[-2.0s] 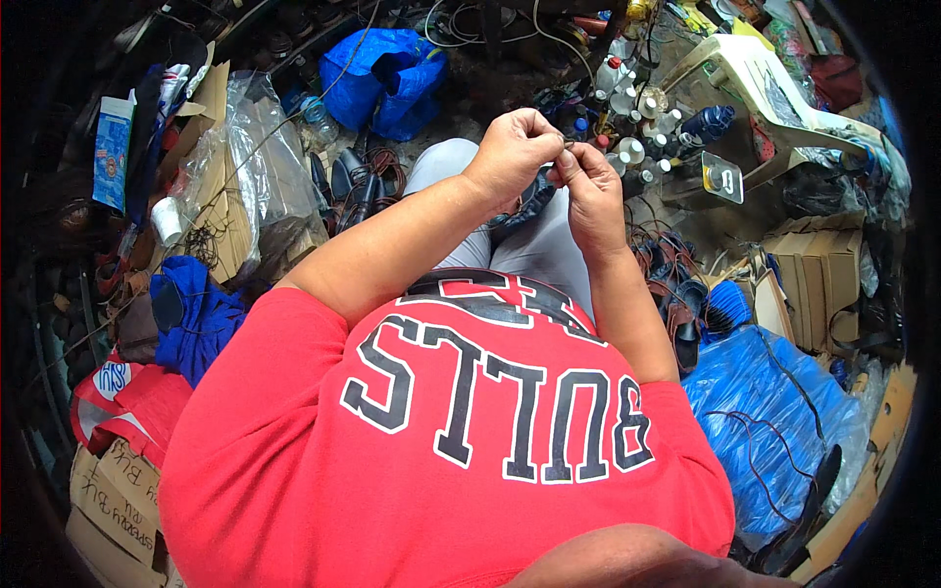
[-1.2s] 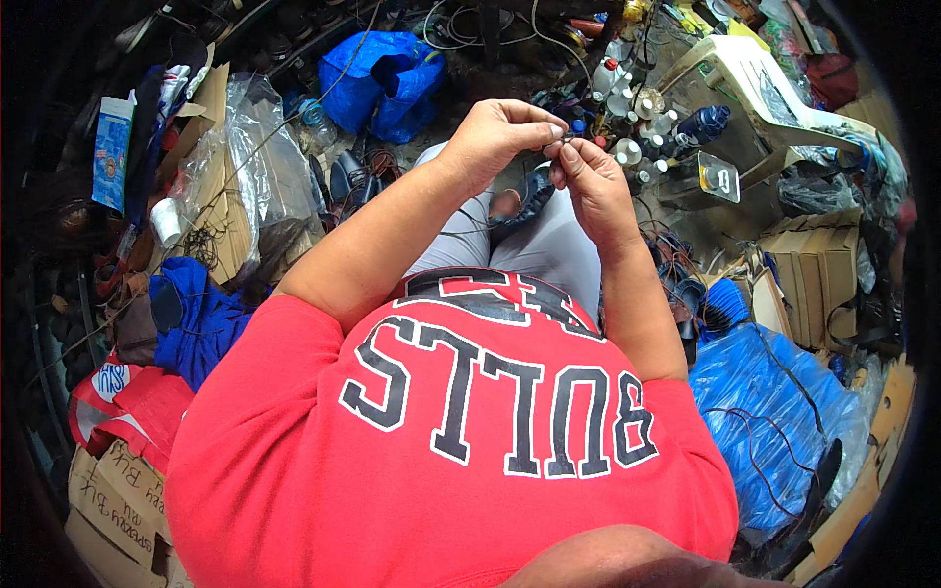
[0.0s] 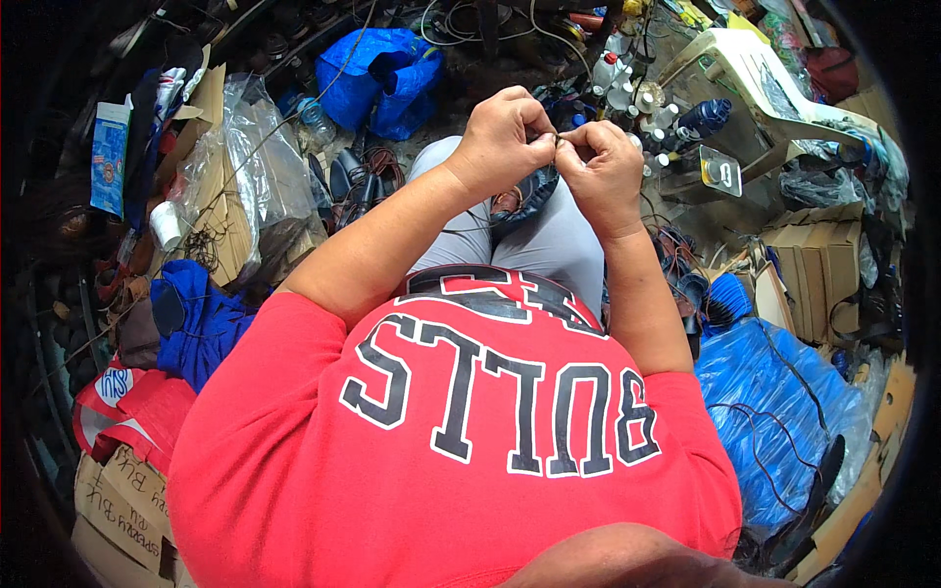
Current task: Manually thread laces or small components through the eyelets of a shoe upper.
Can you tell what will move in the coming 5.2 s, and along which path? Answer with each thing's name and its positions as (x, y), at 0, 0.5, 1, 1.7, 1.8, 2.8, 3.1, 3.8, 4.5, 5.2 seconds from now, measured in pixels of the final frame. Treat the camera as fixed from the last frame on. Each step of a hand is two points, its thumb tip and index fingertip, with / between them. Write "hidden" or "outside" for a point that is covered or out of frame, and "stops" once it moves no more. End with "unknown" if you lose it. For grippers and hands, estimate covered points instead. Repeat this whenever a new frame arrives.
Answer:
left hand: (548, 140)/(544, 135) (555, 129)/(555, 128) (556, 127)/(559, 123) (565, 124)/(557, 129) (564, 122)/(556, 127) (560, 122)/(560, 116) (556, 123)/(558, 118) (552, 128)/(552, 125) (560, 130)/(564, 124) (554, 133)/(549, 131)
right hand: (565, 145)/(568, 145) (570, 145)/(559, 143) (569, 145)/(558, 141) (574, 140)/(567, 137) (574, 138)/(567, 135) (576, 138)/(581, 136) (572, 139)/(576, 138) (569, 144)/(572, 140) (576, 142)/(561, 142) (599, 134)/(610, 129)

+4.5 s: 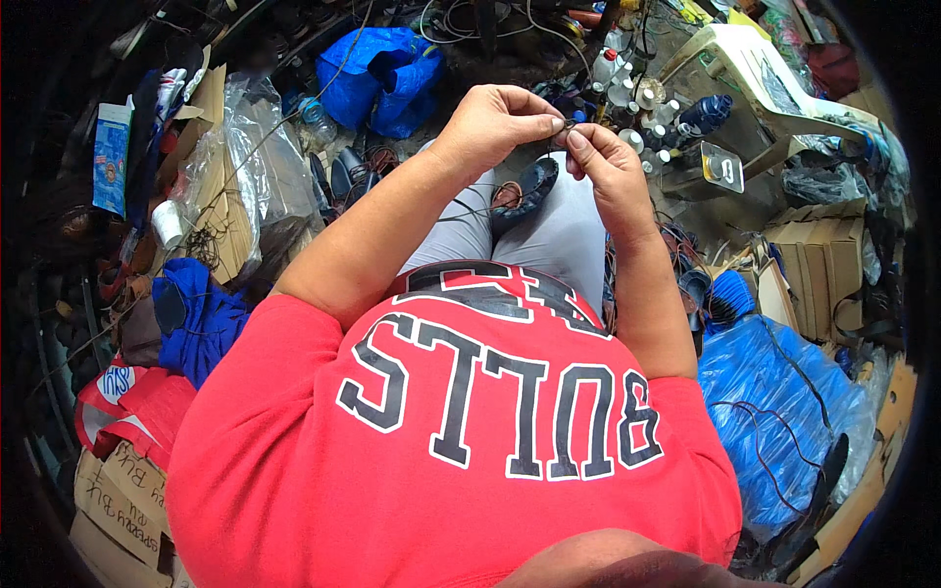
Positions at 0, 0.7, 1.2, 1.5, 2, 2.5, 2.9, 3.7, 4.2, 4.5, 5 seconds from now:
thin black shoelace: (568, 125) (564, 139) (563, 141) (564, 147) (561, 150) (565, 141) (565, 132) (564, 132) (566, 129) stops
left hand: (558, 124)/(562, 118) (552, 128)/(547, 126) (554, 139)/(549, 137) (555, 145)/(551, 141) (559, 146)/(553, 144) (556, 125)/(555, 127) (553, 123)/(555, 124) (555, 119)/(556, 122) (564, 123)/(556, 129) (562, 123)/(552, 125) (551, 112)/(557, 110)
right hand: (574, 137)/(559, 137) (597, 128)/(608, 122) (575, 143)/(576, 138) (575, 149)/(575, 144) (570, 151)/(571, 145) (584, 149)/(575, 155) (567, 144)/(552, 143) (567, 142)/(553, 141) (570, 138)/(558, 140) (568, 136)/(556, 136) (577, 133)/(560, 132)

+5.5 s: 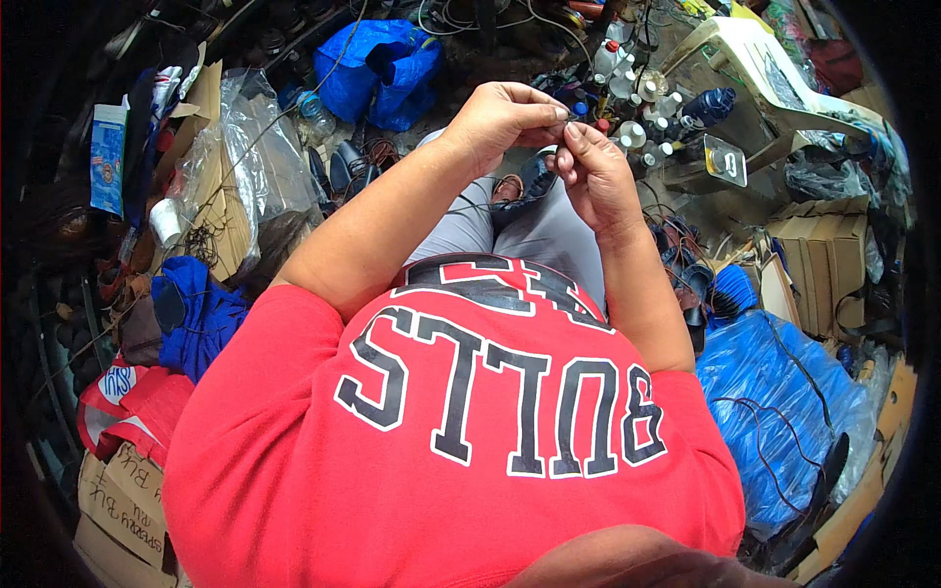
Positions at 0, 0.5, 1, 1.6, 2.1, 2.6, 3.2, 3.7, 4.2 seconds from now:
left hand: (560, 110)/(562, 111) (563, 107)/(556, 112) (554, 99)/(560, 96) (559, 108)/(559, 106) (554, 106)/(559, 103) (560, 114)/(568, 107) (558, 120)/(555, 115) (545, 109)/(542, 111) (553, 111)/(551, 116)

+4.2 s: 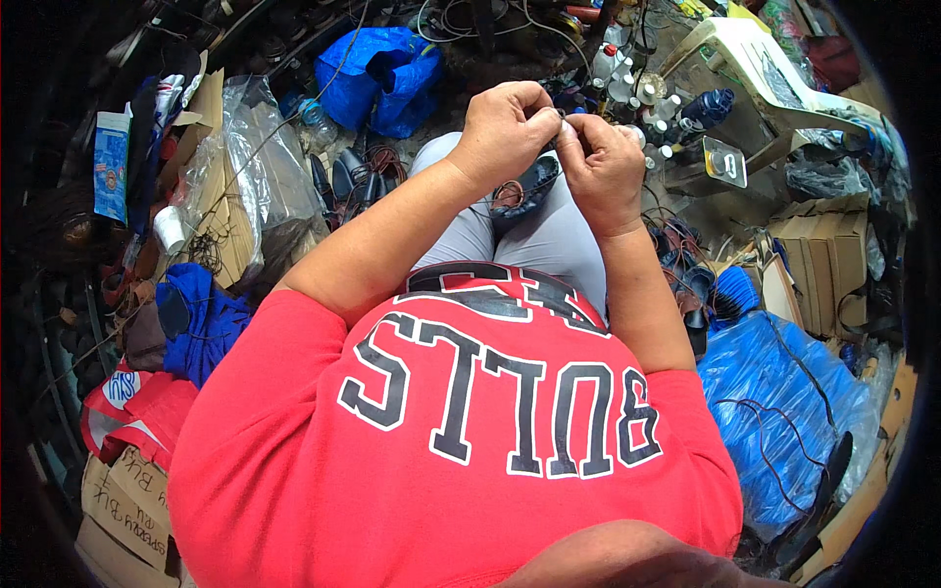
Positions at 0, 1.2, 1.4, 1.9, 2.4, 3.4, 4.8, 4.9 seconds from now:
left hand: (551, 117)/(549, 122) (546, 124)/(548, 121) (547, 123)/(544, 121) (535, 104)/(539, 94) (541, 113)/(536, 103) (545, 108)/(542, 107) stops
right hand: (565, 129)/(568, 133) (567, 119)/(560, 115) (564, 124)/(560, 122) (562, 117)/(556, 109) (561, 115)/(555, 107) (557, 119)/(547, 117) (579, 119)/(571, 117) (588, 113)/(586, 107)

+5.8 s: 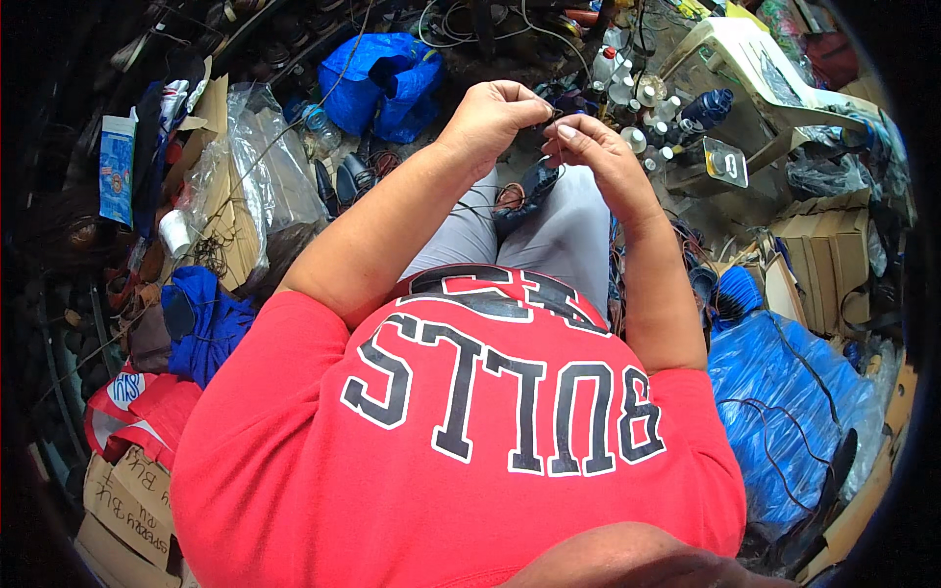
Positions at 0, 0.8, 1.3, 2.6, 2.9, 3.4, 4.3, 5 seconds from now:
left hand: (549, 110)/(547, 110) (554, 107)/(557, 106) (554, 104)/(551, 107) (561, 111)/(562, 114) (564, 102)/(559, 106) (550, 93)/(555, 93) (539, 86)/(541, 79) (545, 111)/(543, 103)
right hand: (566, 129)/(553, 126) (569, 124)/(551, 125) (566, 127)/(552, 126) (583, 126)/(566, 128) (566, 122)/(556, 123) (577, 118)/(580, 117) (577, 121)/(569, 122) (565, 125)/(566, 126)

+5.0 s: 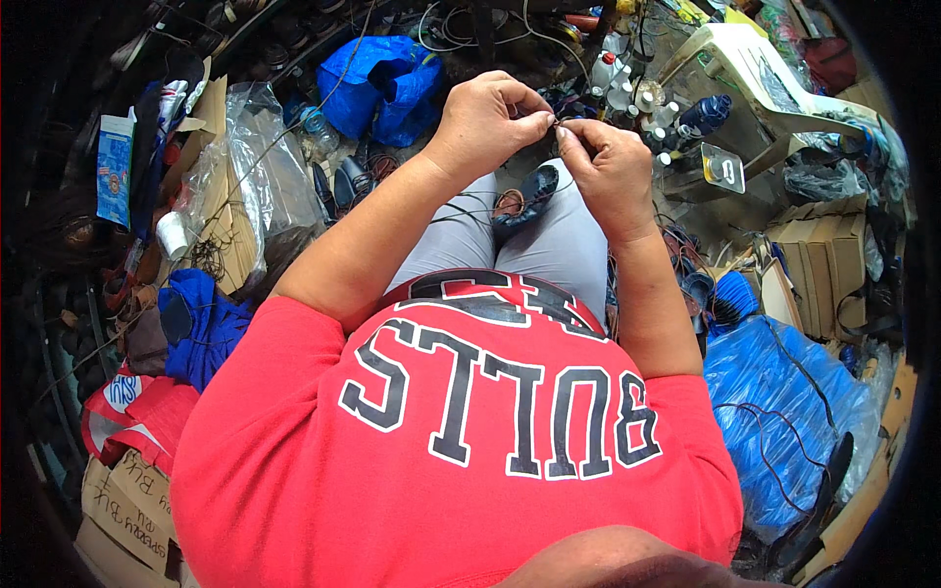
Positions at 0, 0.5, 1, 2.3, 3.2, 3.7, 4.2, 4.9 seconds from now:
thin black shoelace: (556, 125) (556, 121) (571, 123) (563, 137) (565, 142) (569, 140) (563, 133) (563, 131)
left hand: (545, 120)/(543, 111) (545, 115)/(554, 106) (566, 123)/(564, 119) (551, 136)/(549, 137) (558, 138)/(555, 141) (560, 132)/(559, 134) (553, 116)/(561, 115) (556, 121)/(555, 119)
right hand: (565, 134)/(566, 135) (573, 131)/(557, 134) (580, 130)/(562, 133) (576, 136)/(566, 133) (578, 143)/(566, 137) (595, 129)/(577, 128) (573, 148)/(561, 149) (570, 144)/(558, 143)

